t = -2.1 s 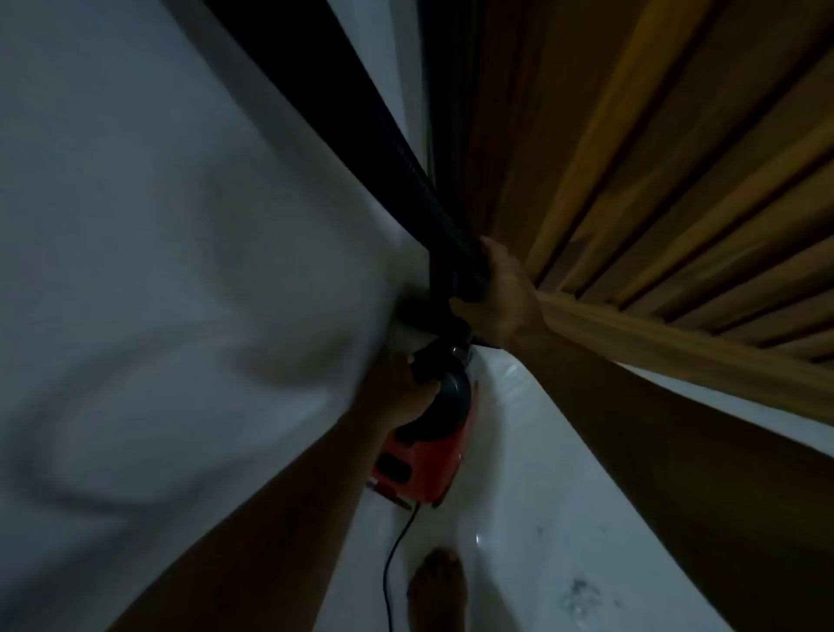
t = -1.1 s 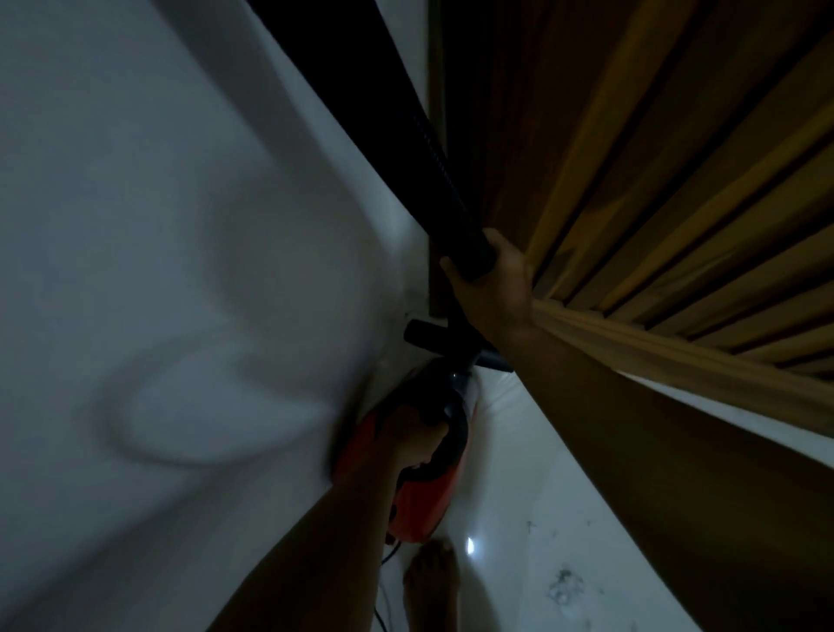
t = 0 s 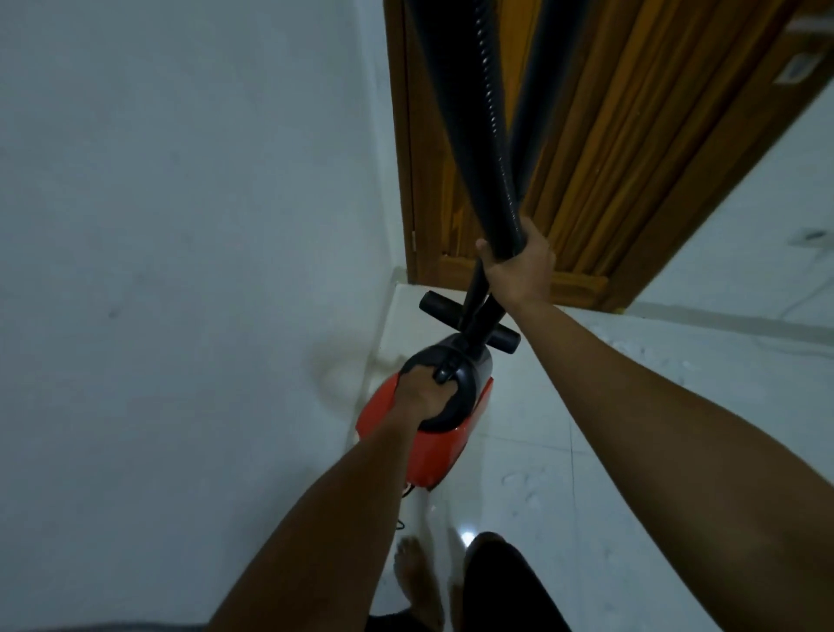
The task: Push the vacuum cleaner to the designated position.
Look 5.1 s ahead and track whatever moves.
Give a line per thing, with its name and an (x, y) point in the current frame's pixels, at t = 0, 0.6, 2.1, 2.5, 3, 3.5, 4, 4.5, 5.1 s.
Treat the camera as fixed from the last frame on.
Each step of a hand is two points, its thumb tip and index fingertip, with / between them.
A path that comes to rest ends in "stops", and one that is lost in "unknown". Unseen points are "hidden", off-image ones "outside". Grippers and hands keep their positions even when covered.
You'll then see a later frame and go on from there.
red canister vacuum body: (433, 410) outside outside outside outside outside outside outside outside
black vacuum wand with hose and floor nozzle: (506, 235) (672, 530) outside outside outside outside outside outside outside
left hand: (453, 381)/(448, 387) outside outside outside outside outside outside outside outside
right hand: (482, 246)/(503, 221) (639, 549)/(667, 495) outside outside outside outside outside outside outside

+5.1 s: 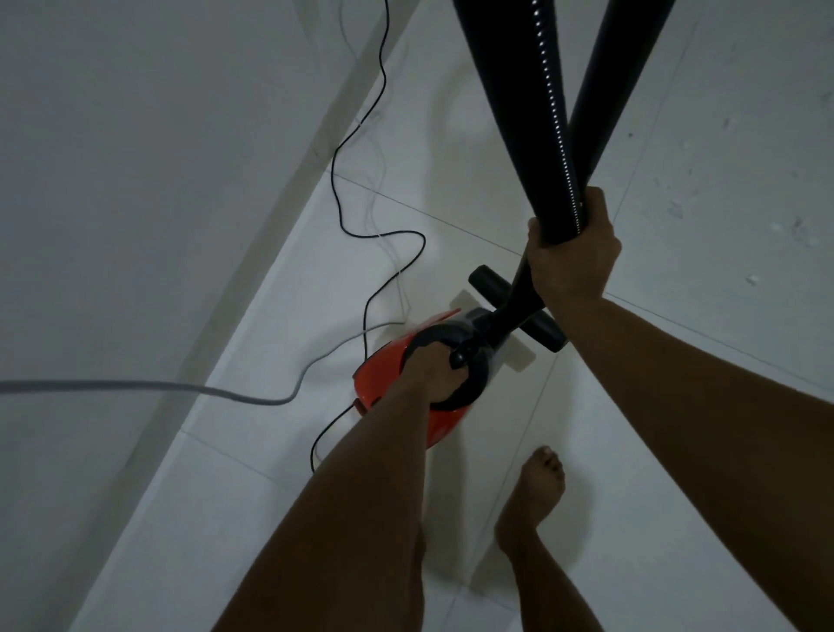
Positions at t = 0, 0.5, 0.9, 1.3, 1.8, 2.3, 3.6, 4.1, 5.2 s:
red canister vacuum body: (427, 375) (447, 368) (435, 371) (435, 371) (443, 372) (443, 382) (431, 392) stops
black vacuum wand with hose and floor nozzle: (563, 215) (534, 233) (517, 230) (527, 225) (530, 227) (539, 241) (521, 245) (536, 243) (693, 140)
left hand: (463, 365)/(457, 360) (472, 358)/(465, 361) (461, 355)/(455, 361) (461, 356)/(453, 361) (460, 354)/(447, 359) (460, 355)/(441, 348) (406, 410)/(424, 354) (531, 329)/(493, 247) (661, 314)/(553, 227)
right hand: (538, 223)/(563, 200) (514, 240)/(530, 213) (486, 249)/(509, 217) (483, 258)/(512, 203) (490, 257)/(523, 212) (496, 261)/(529, 236) (480, 267)/(516, 242) (485, 286)/(526, 248) (759, 56)/(767, 6)

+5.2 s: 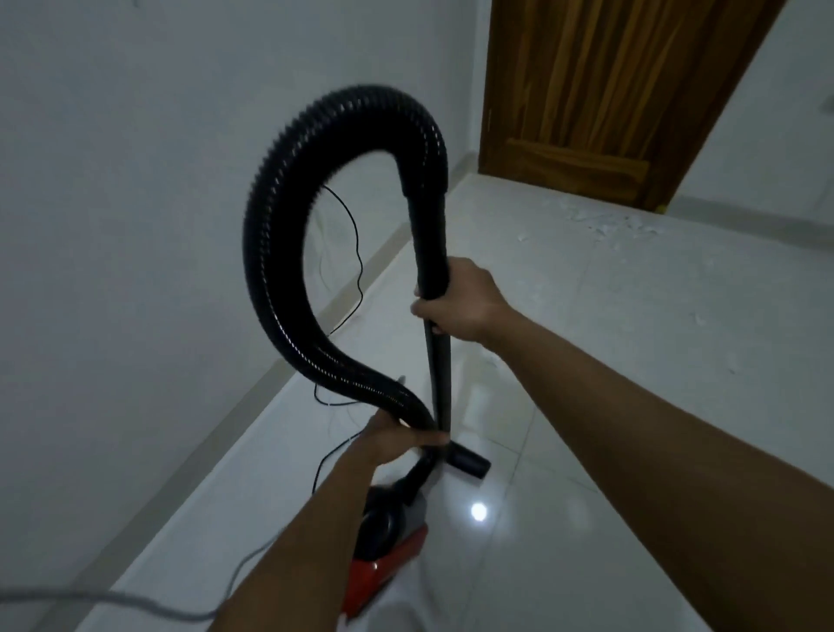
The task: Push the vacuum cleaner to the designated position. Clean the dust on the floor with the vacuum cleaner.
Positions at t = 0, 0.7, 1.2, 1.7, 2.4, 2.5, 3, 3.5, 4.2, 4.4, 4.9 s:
black vacuum wand with hose and floor nozzle: (437, 339) (483, 295) (402, 255) (423, 254) (433, 314) (427, 268) (401, 263) (413, 324) (412, 385) (414, 397) (426, 430)
left hand: (450, 440)/(410, 387) (350, 363)/(351, 372) (314, 219)/(320, 236) (392, 197)/(366, 219) (451, 294)/(441, 318) (446, 286)/(437, 310) (434, 284)/(434, 297) (435, 346)/(438, 326) (423, 418)/(425, 397) (426, 429)/(424, 403) (431, 465)/(432, 440)
right hand: (414, 309)/(418, 292) (473, 301)/(454, 280) (415, 273)/(402, 262) (418, 286)/(399, 266) (423, 282)/(442, 258) (381, 229)/(386, 269) (298, 269)/(351, 253) (330, 358)/(393, 331) (333, 432)/(373, 417) (342, 436)/(375, 427) (360, 464)/(399, 454)

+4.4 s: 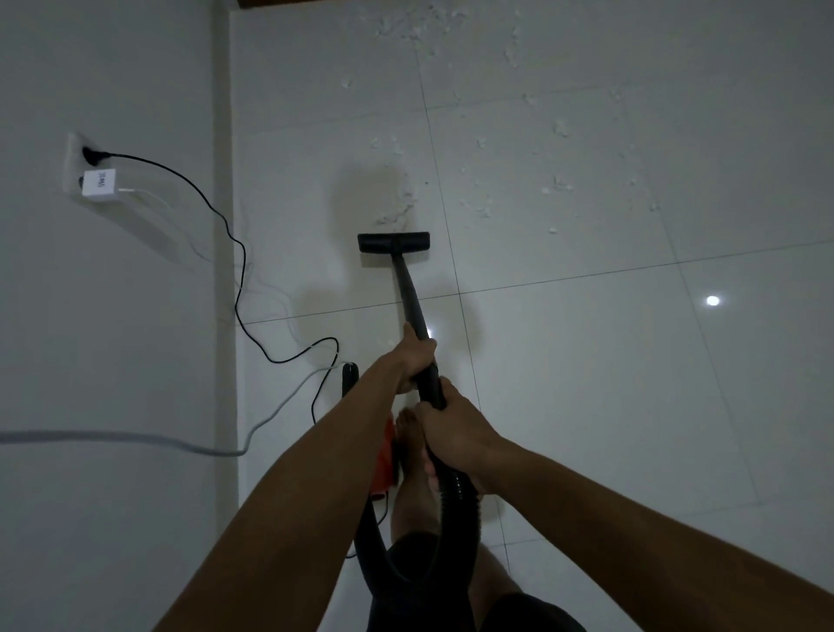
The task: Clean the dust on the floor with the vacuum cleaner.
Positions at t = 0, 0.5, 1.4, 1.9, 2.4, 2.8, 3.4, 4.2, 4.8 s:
black vacuum wand with hose and floor nozzle: (420, 336) (433, 347) (455, 391) (459, 409) (455, 410) (461, 412) (467, 407) (457, 392) (456, 382)
left hand: (434, 347)/(412, 327) (447, 364)/(429, 345) (466, 396)/(439, 374) (466, 406)/(441, 386) (464, 416)/(442, 396) (468, 420)/(446, 399) (476, 416)/(453, 396) (466, 404)/(444, 383) (465, 394)/(440, 373)
right hand: (417, 406)/(420, 380) (424, 406)/(434, 378) (461, 463)/(464, 437) (468, 478)/(474, 446) (463, 491)/(470, 457) (473, 494)/(479, 460) (485, 489)/(487, 455) (470, 471)/(477, 441) (469, 457)/(472, 430)

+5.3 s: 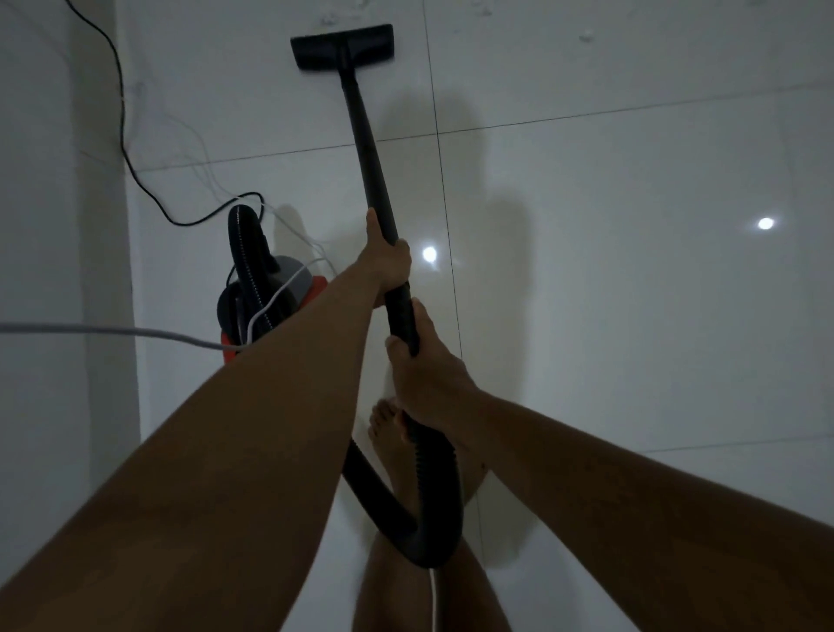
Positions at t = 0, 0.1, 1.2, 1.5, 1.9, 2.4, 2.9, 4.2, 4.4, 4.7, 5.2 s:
black vacuum wand with hose and floor nozzle: (383, 219) (385, 222) (358, 129) (344, 105) (339, 94) (316, 20) outside outside outside outside outside
left hand: (403, 243)/(368, 209) (404, 243)/(368, 208) (379, 154)/(347, 127) (368, 134)/(334, 107) (368, 132)/(334, 105) (349, 65)/(315, 42) outside outside outside outside outside
right hand: (390, 336)/(406, 293) (392, 337)/(408, 294) (363, 236)/(379, 201) (346, 216)/(370, 182) (342, 212)/(371, 175) (318, 111)/(342, 80) (294, 25)/outside outside outside outside outside

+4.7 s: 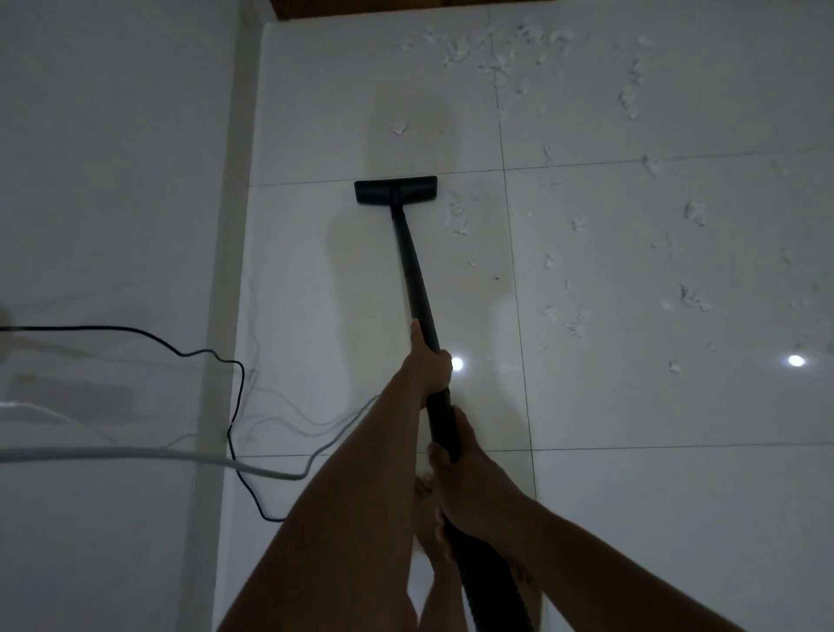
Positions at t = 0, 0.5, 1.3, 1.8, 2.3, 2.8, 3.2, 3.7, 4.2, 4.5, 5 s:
black vacuum wand with hose and floor nozzle: (425, 328) (405, 304) (370, 283) (388, 279) (419, 253) (420, 233) (420, 220) (422, 191) (416, 159) (407, 137) (398, 113)
left hand: (446, 357)/(414, 321) (428, 331)/(395, 296) (390, 304)/(361, 274) (411, 302)/(380, 268) (439, 269)/(407, 249) (439, 250)/(408, 229) (438, 242)/(408, 222) (438, 211)/(410, 192) (435, 186)/(405, 170) (425, 165)/(398, 151) (414, 140)/(388, 125)
right hand: (430, 437)/(449, 395) (407, 405)/(424, 363) (372, 369)/(387, 334) (385, 376)/(393, 337) (413, 334)/(429, 309) (414, 306)/(435, 278) (417, 293)/(439, 265) (423, 253)/(439, 229) (415, 213)/(429, 195) (407, 188)/(427, 167) (391, 155)/(412, 138)

